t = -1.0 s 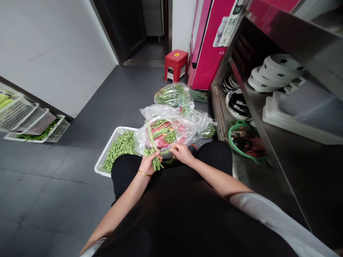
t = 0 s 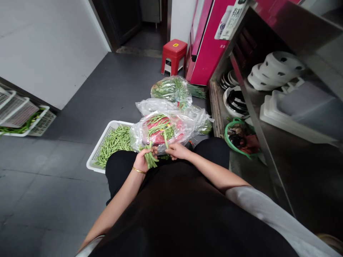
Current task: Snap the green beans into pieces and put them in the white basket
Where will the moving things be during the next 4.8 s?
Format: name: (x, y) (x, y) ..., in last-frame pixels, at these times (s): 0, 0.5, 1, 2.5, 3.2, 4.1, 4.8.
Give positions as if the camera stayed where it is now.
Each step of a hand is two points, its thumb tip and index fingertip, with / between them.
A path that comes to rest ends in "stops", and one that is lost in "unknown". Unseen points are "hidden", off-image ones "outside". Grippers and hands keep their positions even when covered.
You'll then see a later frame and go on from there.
bunch of green beans: (151, 156) (153, 156) (155, 158) (151, 149) (154, 155) (155, 160) (102, 148)
left hand: (153, 151)/(154, 151) (161, 160)/(158, 157) (163, 166)/(160, 162) (157, 143)/(153, 142) (161, 151)/(160, 150) (161, 163)/(160, 155) (108, 141)/(107, 141)
right hand: (165, 152)/(168, 156) (166, 152)/(166, 154) (161, 159)/(168, 163) (168, 157)/(167, 161) (160, 144)/(163, 145) (169, 156)/(170, 156) (159, 141)/(165, 146)

